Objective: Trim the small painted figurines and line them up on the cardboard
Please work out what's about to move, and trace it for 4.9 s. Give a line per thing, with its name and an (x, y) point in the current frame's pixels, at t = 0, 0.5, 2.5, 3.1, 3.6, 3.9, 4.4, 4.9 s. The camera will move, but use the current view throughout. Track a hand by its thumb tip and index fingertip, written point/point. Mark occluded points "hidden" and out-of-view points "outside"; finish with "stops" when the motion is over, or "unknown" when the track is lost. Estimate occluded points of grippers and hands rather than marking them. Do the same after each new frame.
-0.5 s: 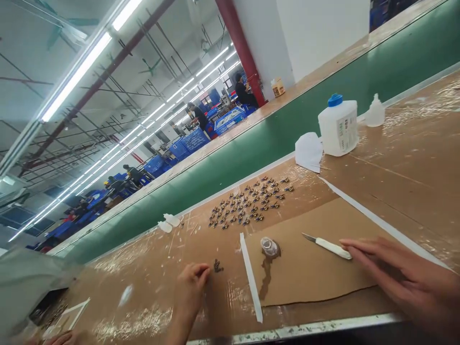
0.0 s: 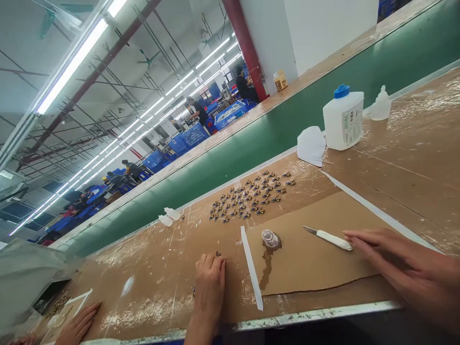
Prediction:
thin wooden toothpick: hidden hidden (209, 286) (220, 279) (229, 266) (244, 246) (271, 228) (273, 227)
left hand: (221, 261)/(226, 263) (231, 270)/(234, 276) (208, 287)/(203, 293) (207, 280)/(204, 275) (225, 265)/(221, 262) (243, 249)/(236, 246) (270, 228)/(264, 228) (273, 227)/(267, 228)

